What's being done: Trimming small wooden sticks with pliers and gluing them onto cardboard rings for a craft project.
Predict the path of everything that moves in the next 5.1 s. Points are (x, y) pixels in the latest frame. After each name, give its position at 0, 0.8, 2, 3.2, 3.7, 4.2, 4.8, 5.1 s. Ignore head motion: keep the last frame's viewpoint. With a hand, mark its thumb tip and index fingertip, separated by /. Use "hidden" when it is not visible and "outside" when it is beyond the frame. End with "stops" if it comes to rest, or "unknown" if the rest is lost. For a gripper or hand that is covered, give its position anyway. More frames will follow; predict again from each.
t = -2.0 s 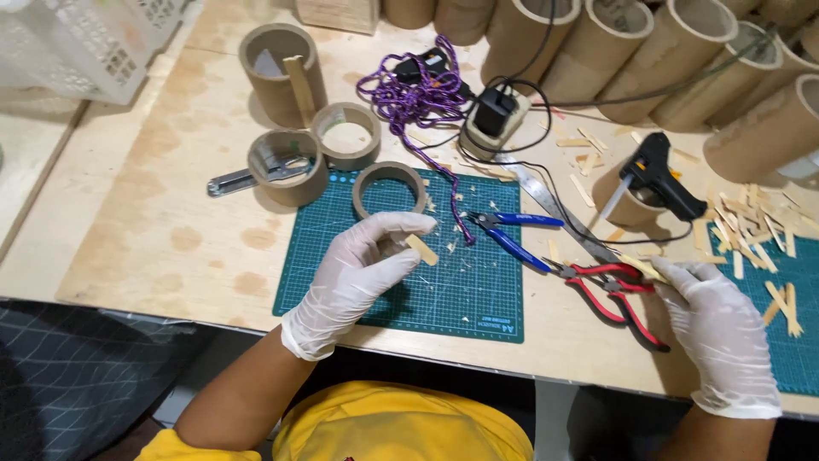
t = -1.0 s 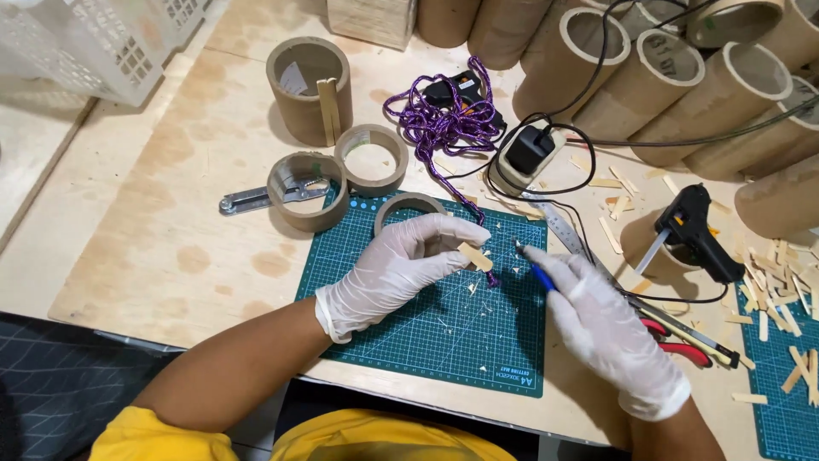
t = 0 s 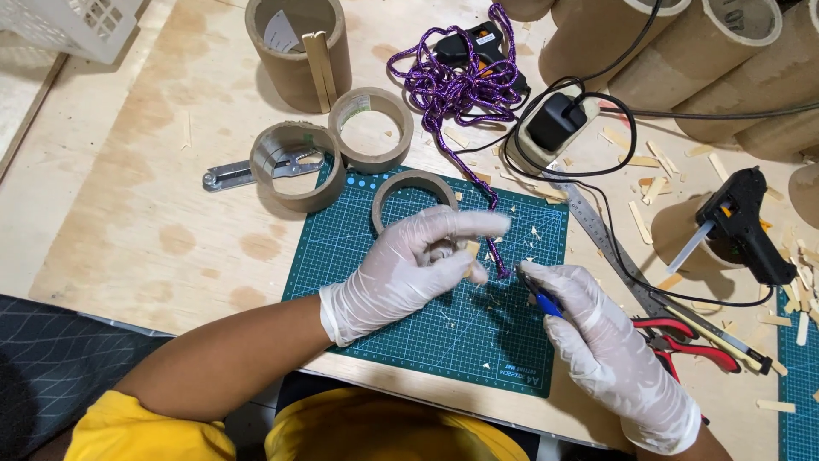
short wooden craft stick: (471, 257) (499, 279) (492, 283) (489, 273) (484, 287) (487, 305) (482, 321) (480, 321)
blue-handled flush cutters: (543, 298) (555, 321) (520, 317) (516, 308) (532, 315) (530, 327) (524, 338) (520, 337)
left hand: (475, 252)/(503, 228) (496, 282)/(502, 272) (480, 269)/(489, 276) (475, 264)/(487, 267) (466, 269)/(481, 274) (487, 287)/(484, 308) (489, 308)/(480, 318) (488, 307)/(479, 315)
right hand: (549, 320)/(526, 267) (514, 324)/(503, 300) (506, 336)/(498, 293) (502, 323)/(505, 301) (521, 332)/(498, 300) (519, 344)/(497, 310) (511, 358)/(491, 323) (503, 360)/(501, 325)

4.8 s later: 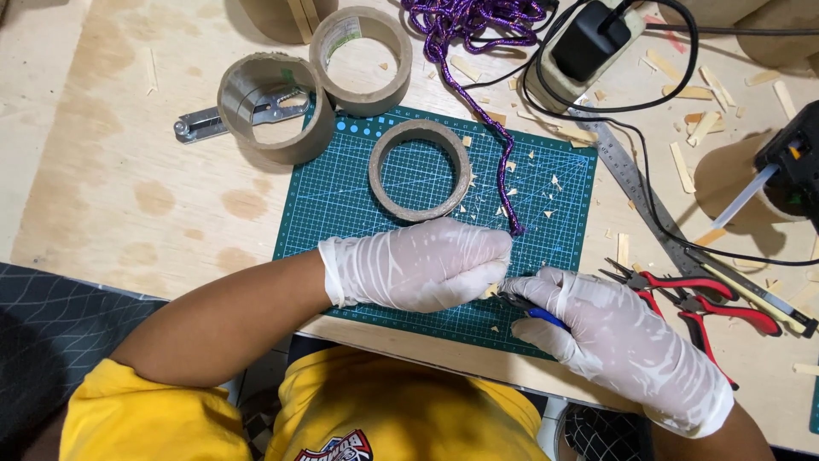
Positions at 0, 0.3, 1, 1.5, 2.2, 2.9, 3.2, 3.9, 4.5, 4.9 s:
short wooden craft stick: (489, 288) (487, 288) (502, 275) (507, 255) (512, 259) stops
blue-handled flush cutters: (536, 310) (532, 307) (539, 300) (540, 294) stops
left hand: (497, 274)/(487, 285) (496, 272)/(485, 280) (499, 260)/(490, 275) (498, 236)/(505, 252) (500, 243)/(505, 257) (500, 243)/(507, 259) (499, 242)/(505, 259) (498, 245)/(506, 258) (496, 244)/(507, 256) (492, 244)/(495, 255)
right hand: (521, 325)/(500, 286) (512, 326)/(512, 288) (514, 316)/(527, 288) (524, 308)/(517, 279) (528, 307)/(512, 281) (534, 306)/(502, 292) (539, 305)/(503, 290) (538, 303)/(500, 289) (527, 302)/(517, 284) (512, 305)/(532, 273)

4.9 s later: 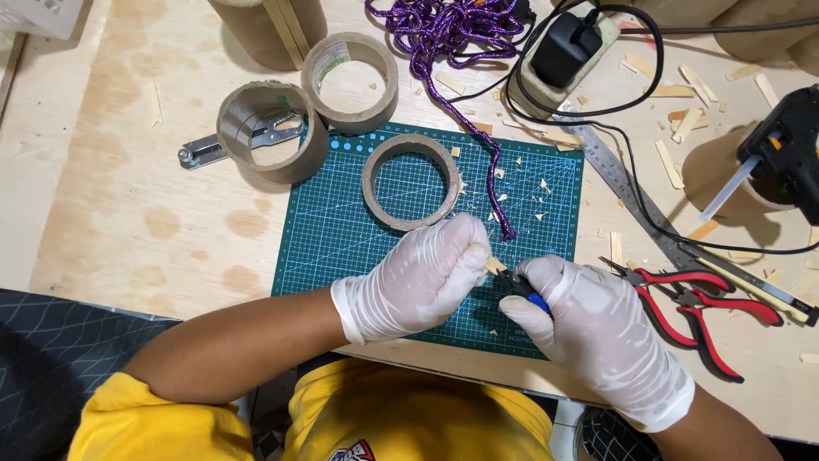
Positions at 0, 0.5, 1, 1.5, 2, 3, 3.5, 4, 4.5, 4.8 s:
short wooden craft stick: (494, 265) (483, 238) (501, 251) (501, 244) (482, 241) (491, 254) (486, 247) (483, 249) (485, 250) (495, 246)
blue-handled flush cutters: (529, 293) (574, 247) (562, 227) (566, 230) (568, 240) (557, 294) (537, 297) stops
left hand: (478, 249)/(484, 259) (465, 226)/(476, 237) (485, 243)/(504, 247) (484, 239)/(505, 232) (467, 227)/(480, 245) (488, 247)/(483, 242) (492, 243)/(496, 236) (492, 245)/(492, 237) (491, 250)/(502, 226) (488, 251)/(513, 220)
right hand: (504, 307)/(523, 275) (546, 253)/(570, 218) (548, 241)/(569, 196) (569, 235)/(564, 219) (559, 265)/(568, 209) (552, 317)/(523, 263) (535, 323)/(508, 268) (534, 320)/(508, 270) stops

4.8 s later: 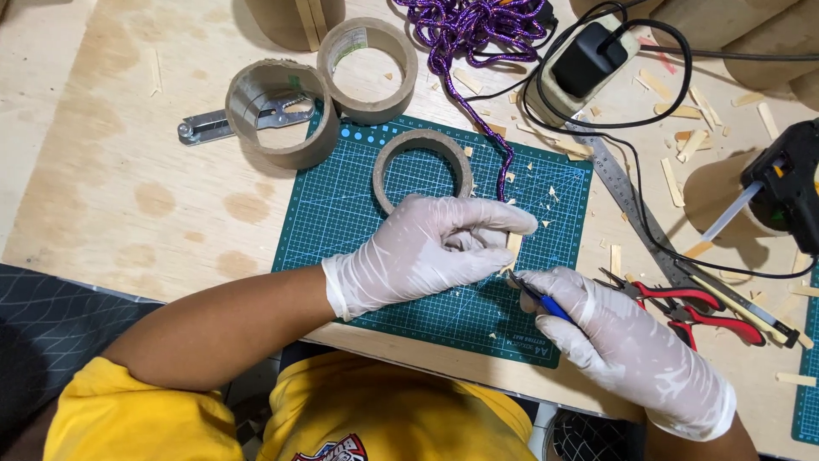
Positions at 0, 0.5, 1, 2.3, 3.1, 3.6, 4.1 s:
left hand: (505, 256)/(532, 227) (509, 254)/(515, 207) (500, 257)/(489, 270) (503, 247)/(478, 267) (500, 253)/(483, 272) stops

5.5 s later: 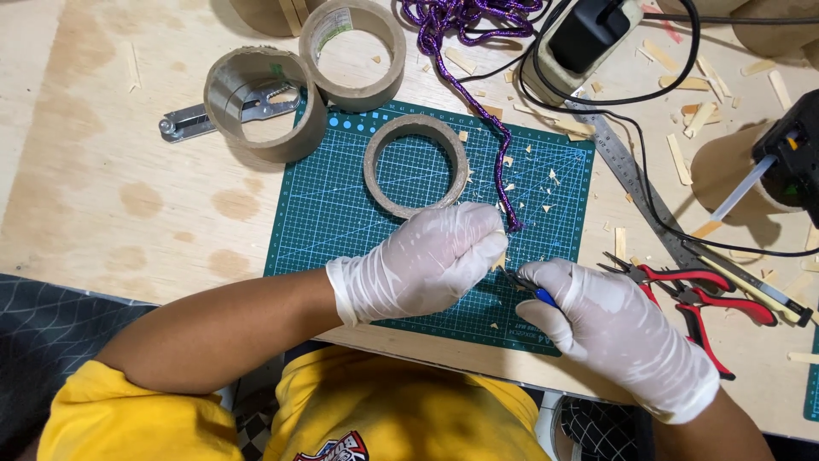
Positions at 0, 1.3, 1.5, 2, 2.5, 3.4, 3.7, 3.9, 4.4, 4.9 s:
short wooden craft stick: (499, 256) (506, 238) (508, 239) (513, 238) (516, 241) (497, 247) (496, 250) (498, 253) (496, 262) (499, 260)
left hand: (491, 247)/(484, 259) (496, 225)/(499, 238) (498, 227)/(507, 237) (500, 226)/(520, 241) (502, 233)/(520, 243) (490, 228)/(486, 245) (493, 230)/(485, 247) (494, 235)/(483, 254) (489, 249)/(493, 250) (493, 245)/(491, 258)
right hand: (526, 310)/(529, 270) (541, 306)/(511, 259) (538, 302)/(515, 258) (537, 296)/(516, 264) (534, 296)/(524, 271) (533, 307)/(508, 292) (532, 308)/(509, 296) (533, 309)/(511, 298) (532, 314)/(510, 293) (532, 311)/(507, 307)

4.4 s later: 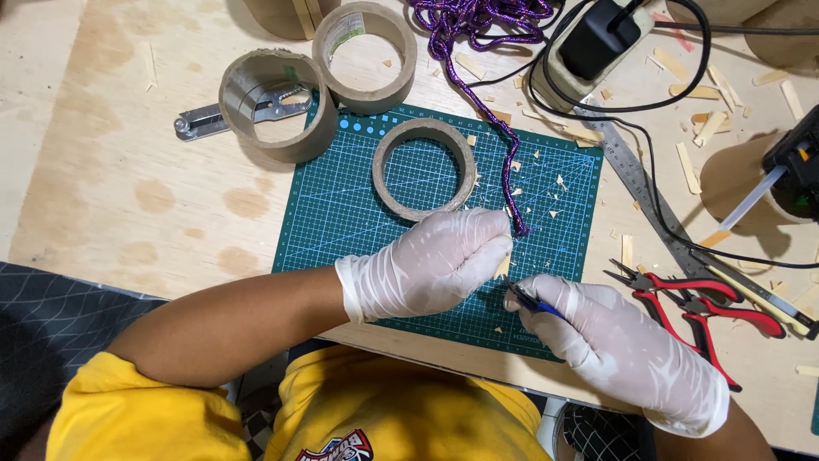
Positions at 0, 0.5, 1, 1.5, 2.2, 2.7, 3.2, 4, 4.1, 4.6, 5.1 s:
short wooden craft stick: (502, 265) (504, 264) (504, 264) (504, 263) (505, 265) (505, 267) (506, 267) (525, 260) (526, 260) (534, 274) (535, 272)
blue-handled flush cutters: (534, 302) (530, 299) (528, 298) (531, 297) (532, 300) (533, 301) (533, 298) (580, 273) (580, 273) (586, 277) (589, 282)
left hand: (495, 252)/(499, 253) (499, 248)/(497, 261) (500, 248)/(492, 265) (502, 245)/(489, 266) (497, 255)/(491, 266) (498, 253)/(491, 267) (498, 249)/(492, 264) (522, 247)/(533, 258) (525, 250)/(535, 260) (527, 263)/(539, 274) (530, 270)/(533, 288)
right hand: (537, 318)/(515, 297) (536, 315)/(511, 310) (544, 313)/(511, 317) (535, 314)/(513, 300) (537, 320)/(510, 285) (537, 319)/(514, 297) (523, 317)/(521, 281) (543, 277)/(537, 273) (541, 277)/(535, 274) (548, 281)/(544, 287) (552, 285)/(549, 288)

